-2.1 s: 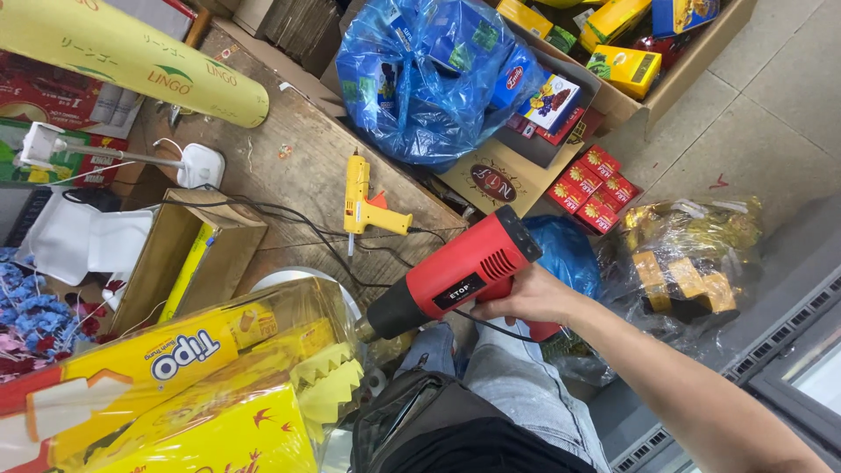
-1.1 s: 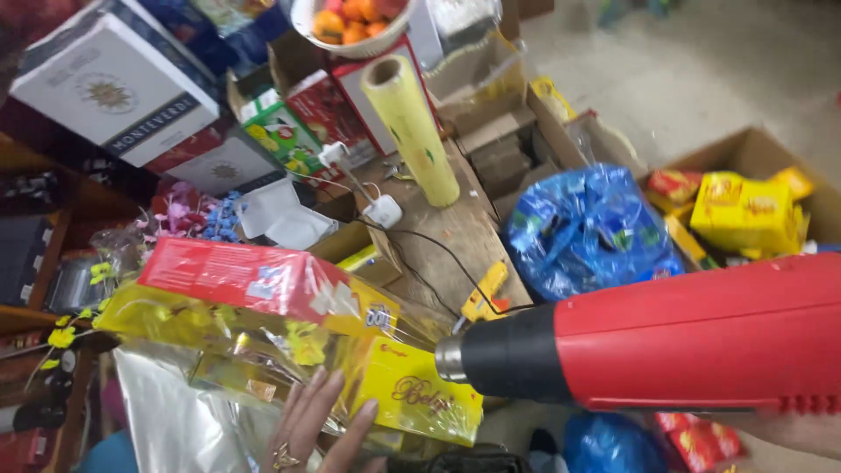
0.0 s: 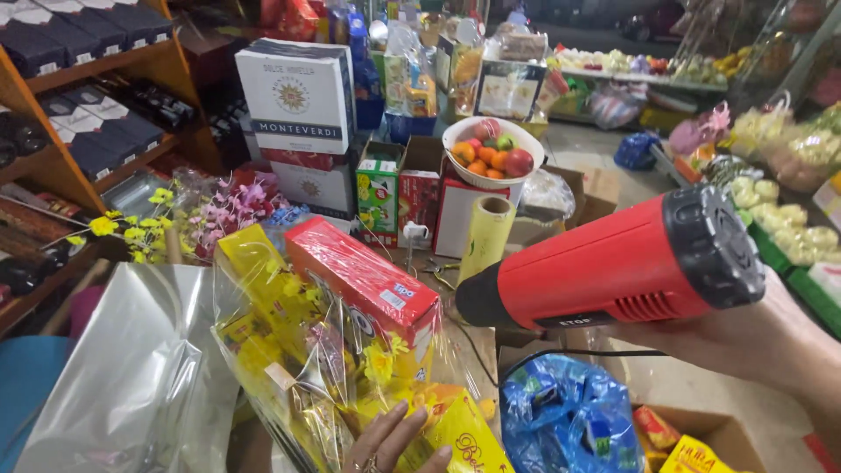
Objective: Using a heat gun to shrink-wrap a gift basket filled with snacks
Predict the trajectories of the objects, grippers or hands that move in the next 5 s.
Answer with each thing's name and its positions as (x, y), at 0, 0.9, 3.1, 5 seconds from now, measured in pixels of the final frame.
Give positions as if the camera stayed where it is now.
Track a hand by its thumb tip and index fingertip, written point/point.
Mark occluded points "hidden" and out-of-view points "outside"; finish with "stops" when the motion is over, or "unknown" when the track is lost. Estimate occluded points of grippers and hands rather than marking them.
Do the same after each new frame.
red and black heat gun: (611, 269) (552, 216) (526, 283) hidden
plastic-wrapped snack gift basket: (348, 355) (332, 356) (297, 405) (313, 452)
left hand: (438, 466)/(452, 445) (447, 454)/(445, 436) outside outside
right hand: (616, 335)/(624, 280) (569, 280)/(555, 225) (539, 366)/(511, 285) unknown

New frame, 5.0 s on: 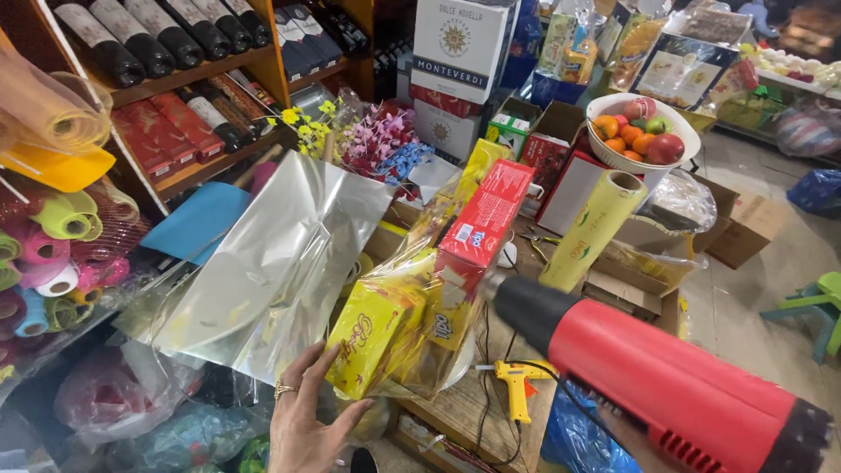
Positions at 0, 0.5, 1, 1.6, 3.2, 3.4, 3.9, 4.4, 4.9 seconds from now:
red and black heat gun: hidden hidden (643, 369) (645, 311) (690, 292) (693, 296) (693, 325) (640, 331) (599, 344)
plastic-wrapped snack gift basket: (420, 289) (425, 285) (424, 287) (413, 282) hidden (409, 262) (429, 265) (425, 276) (410, 282)
left hand: (367, 402)/(336, 348) (368, 401)/(336, 347) (356, 396)/(323, 346) (327, 375)/(300, 339) unknown

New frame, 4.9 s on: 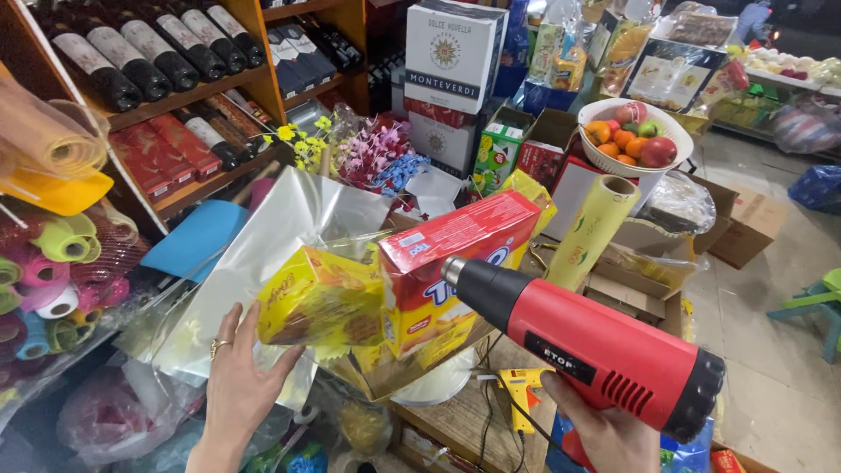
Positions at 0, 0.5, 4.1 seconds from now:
red and black heat gun: (585, 344) (585, 380) (720, 357)
plastic-wrapped snack gift basket: (401, 289) (406, 291) (423, 263)
left hand: (297, 347)/(256, 303) (306, 381)/(265, 330) (349, 318)/(321, 299)
right hand: (552, 375)/(583, 336) (557, 436)/(548, 408) (675, 390)/(670, 400)

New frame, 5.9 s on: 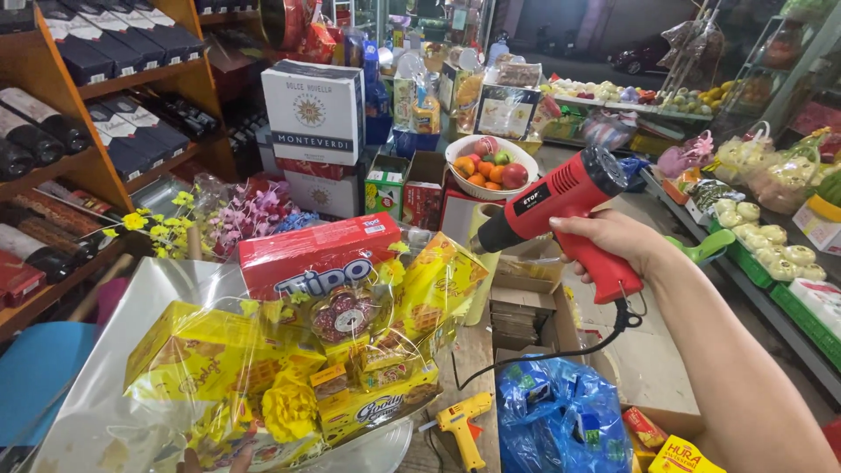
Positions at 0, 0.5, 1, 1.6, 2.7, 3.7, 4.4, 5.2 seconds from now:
red and black heat gun: (559, 204) (571, 217) (513, 241) (435, 251) (428, 306) (424, 316) (428, 362) (443, 404)
right hand: (552, 228)/(555, 233) (567, 232)/(569, 237) (507, 275)/(509, 274) (424, 289)/(431, 285) (419, 349)/(424, 342) (415, 361)/(421, 337) (425, 404)/(429, 396) (437, 446)/(443, 437)

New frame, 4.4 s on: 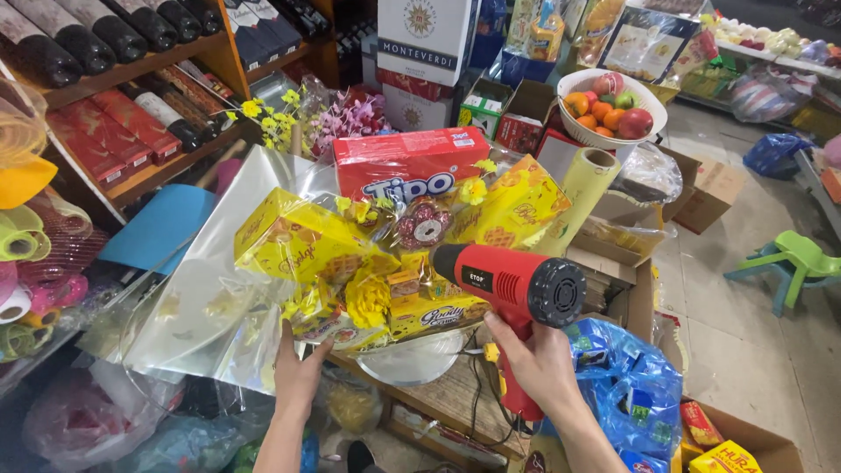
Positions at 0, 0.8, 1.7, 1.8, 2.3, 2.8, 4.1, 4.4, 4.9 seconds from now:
red and black heat gun: (503, 282) (507, 327) (496, 358) (493, 359) (491, 367) (524, 315) (573, 196) (596, 203) (602, 203)
right hand: (492, 319)/(496, 314) (492, 361)/(499, 356) (481, 388)/(488, 385) (479, 392)/(484, 399) (478, 397)/(486, 398) (500, 349)/(508, 341) (545, 225)/(551, 224) (568, 233)/(570, 246) (575, 232)/(579, 242)

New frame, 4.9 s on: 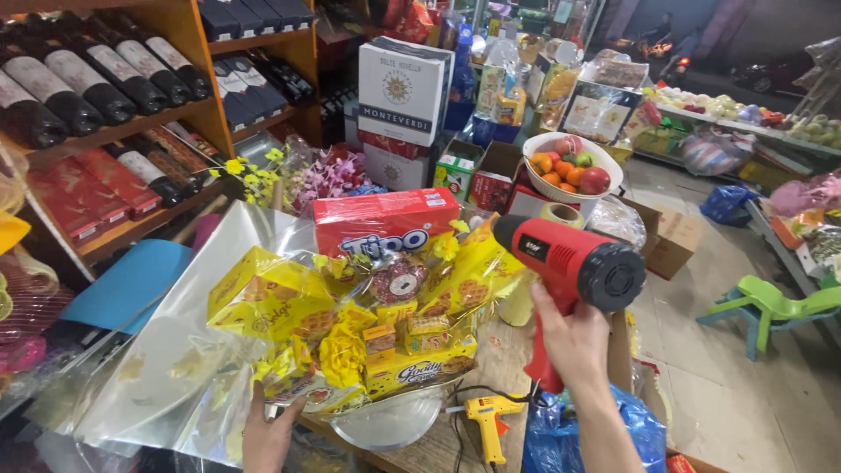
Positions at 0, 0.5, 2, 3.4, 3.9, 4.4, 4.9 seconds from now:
red and black heat gun: (560, 260) (551, 256) (515, 320) (503, 370) (511, 376) (541, 349) (585, 316)
right hand: (537, 288)/(543, 296) (531, 288)/(539, 290) (496, 359)/(502, 347) (489, 414)/(499, 386) (499, 418)/(505, 404) (525, 385)/(530, 380) (559, 344)/(565, 343)

